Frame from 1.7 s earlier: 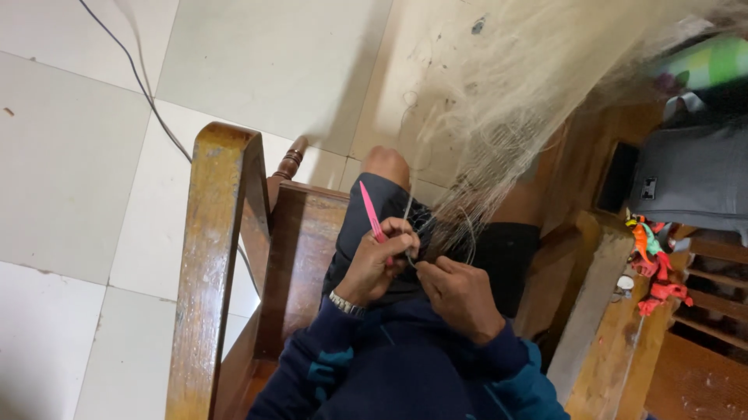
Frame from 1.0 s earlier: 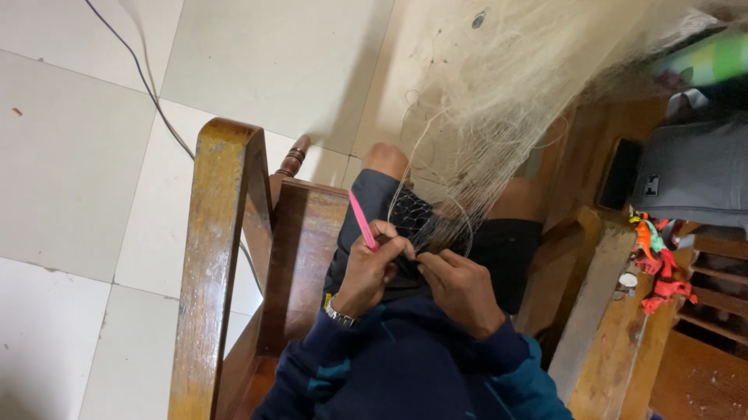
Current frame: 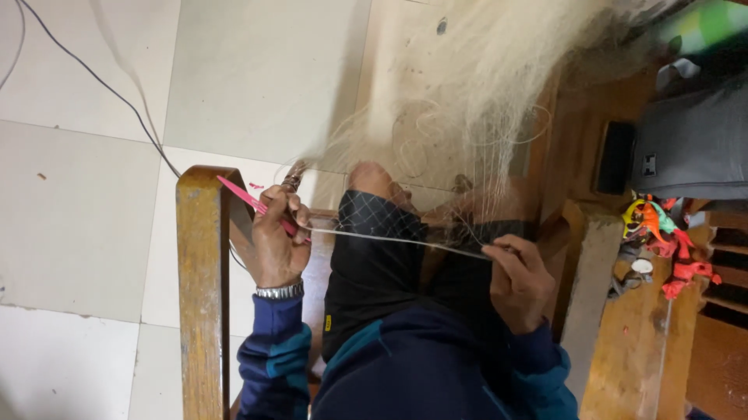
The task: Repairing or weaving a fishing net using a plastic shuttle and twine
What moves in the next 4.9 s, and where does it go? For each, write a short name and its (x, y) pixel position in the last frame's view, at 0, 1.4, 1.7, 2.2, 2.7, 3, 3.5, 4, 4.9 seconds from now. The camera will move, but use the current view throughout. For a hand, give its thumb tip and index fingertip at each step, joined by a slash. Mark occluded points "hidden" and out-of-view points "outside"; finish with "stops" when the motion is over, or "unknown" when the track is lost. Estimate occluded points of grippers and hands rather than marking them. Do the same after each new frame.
pink plastic netting shuttle: (255, 204) (334, 215) (330, 220) (354, 235) (319, 214) (311, 209) (297, 206) (301, 213) (290, 195)
translucent fishing net with edge twine: (473, 99) (507, 118) (499, 117) (514, 114) (508, 117) (507, 120) (495, 117) (500, 125) (484, 94)
left hand: (282, 193)/(283, 192) (357, 215)/(356, 214) (357, 222)/(356, 223) (376, 241)/(379, 242) (342, 221)/(346, 224) (334, 213)/(339, 219) (323, 213)/(326, 213) (340, 236)/(337, 223) (327, 202)/(319, 192)
right hand: (495, 246)/(483, 244) (595, 303)/(606, 306) (643, 332)/(649, 302) (721, 310)/(716, 315) (686, 310)/(675, 345) (684, 314)/(667, 332) (622, 306)/(631, 308) (661, 260)/(654, 260) (518, 244)/(513, 247)

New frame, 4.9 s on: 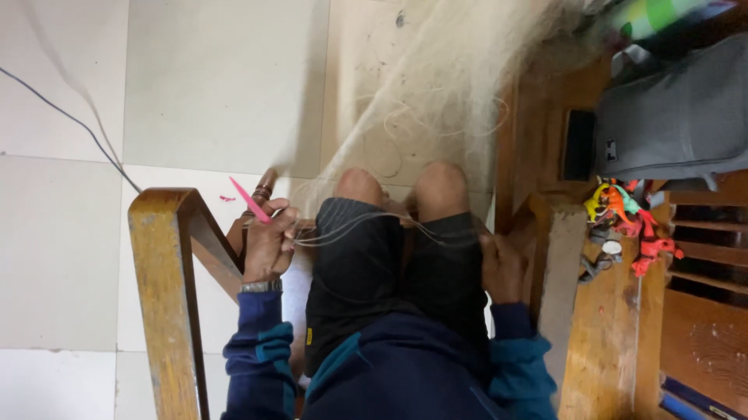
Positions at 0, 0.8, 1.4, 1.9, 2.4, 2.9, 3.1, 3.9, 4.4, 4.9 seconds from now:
pink plastic netting shuttle: (256, 208) (283, 195) (254, 192) (245, 200) (278, 201) (316, 213) (353, 217) (355, 180) (294, 229) (289, 235)
translucent fishing net with edge twine: (444, 93) (463, 122) (458, 112) (456, 110) (466, 103) (489, 82) (493, 94) (503, 91) (483, 116) (492, 109)
left hand: (295, 212)/(287, 202) (322, 201)/(310, 195) (293, 192)/(281, 188) (287, 206)/(278, 199) (307, 214)/(304, 210) (346, 236)/(345, 238) (363, 245)/(362, 244) (386, 195)/(377, 186) (336, 233)/(327, 220) (327, 230)/(313, 233)
right hand: (490, 240)/(485, 243) (487, 278)/(494, 261) (498, 260)/(508, 250) (433, 272)/(430, 260) (446, 278)/(439, 272) (448, 287)/(440, 277) (450, 290)/(442, 281) (449, 288)/(444, 275) (455, 295)/(447, 294) (456, 302)/(453, 309)

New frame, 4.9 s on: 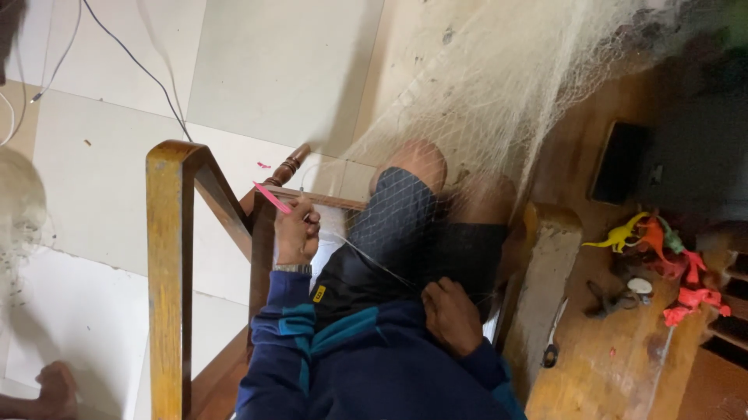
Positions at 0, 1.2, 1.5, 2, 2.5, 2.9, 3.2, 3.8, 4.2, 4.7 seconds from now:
pink plastic netting shuttle: (277, 202) (361, 208) (349, 209) (351, 206) (378, 218) (356, 211) (353, 210) (344, 205) (350, 204) (371, 210)
translucent fishing net with edge twine: (497, 105) (511, 101) (502, 100) (511, 93) (525, 83) (518, 82) (503, 79) (512, 83) (514, 88) (515, 91)
left hand: (314, 204)/(300, 204) (369, 231)/(364, 233) (368, 232)/(366, 233) (365, 223)/(366, 219) (378, 234)/(380, 231) (360, 237)/(367, 233) (349, 204)/(369, 211) (362, 226)/(364, 230) (369, 233)/(368, 226) (374, 227)/(377, 216)
right hand: (427, 297)/(424, 304) (416, 295)/(414, 295) (414, 293)/(410, 293) (411, 280)/(410, 277) (400, 290)/(396, 284) (401, 281)/(395, 271) (395, 279)/(387, 270) (404, 279)/(395, 269) stops

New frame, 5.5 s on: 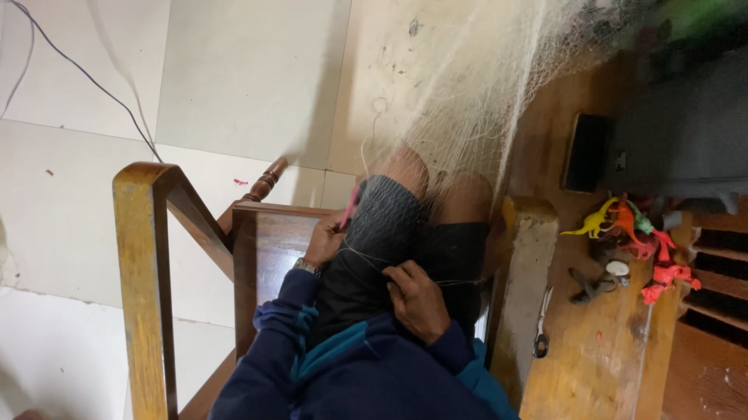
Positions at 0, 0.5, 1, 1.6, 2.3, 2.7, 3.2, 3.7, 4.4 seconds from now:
pink plastic netting shuttle: (348, 208) (351, 209) (328, 196) (283, 195) (315, 236) (278, 214) (221, 219) (173, 225) (149, 205)
translucent fishing net with edge twine: (479, 93) (469, 97) (457, 91) (412, 78) (415, 74) (425, 66) (416, 90) (424, 90) (445, 106)
left hand: (358, 228)/(357, 216) (355, 233)/(359, 233) (342, 213)/(344, 222) (292, 203)/(299, 210) (316, 252)/(315, 246) (296, 231)/(307, 229) (247, 220)/(253, 219) (204, 227)/(211, 225) (191, 201)/(192, 202)
right hand: (389, 283)/(383, 272) (392, 286)/(386, 273) (400, 279)/(396, 264) (368, 256)/(364, 246) (328, 272)/(326, 260) (336, 263)/(333, 262) (333, 261)/(325, 255) (394, 268)/(397, 249) (443, 303)/(437, 298)

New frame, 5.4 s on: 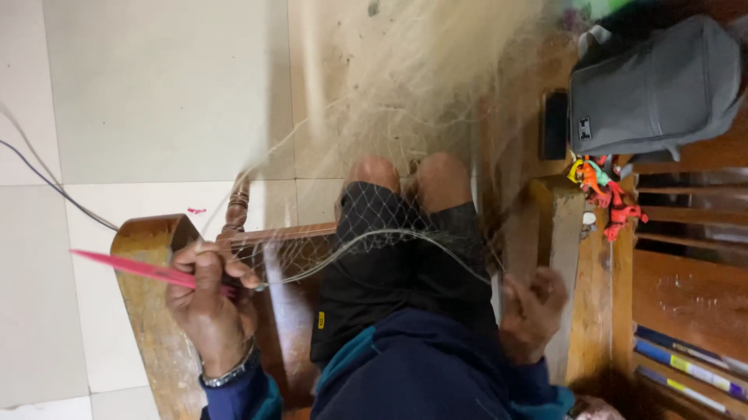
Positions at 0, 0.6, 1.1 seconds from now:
pink plastic netting shuttle: (152, 272) (239, 242) (242, 241)
translucent fishing net with edge twine: (421, 111) (432, 98) (429, 97)
left hand: (207, 252)/(213, 250) (271, 237)/(276, 239) (274, 235)/(277, 234)
right hand: (512, 282)/(509, 277) (482, 234)/(480, 233) (480, 310)/(487, 328)

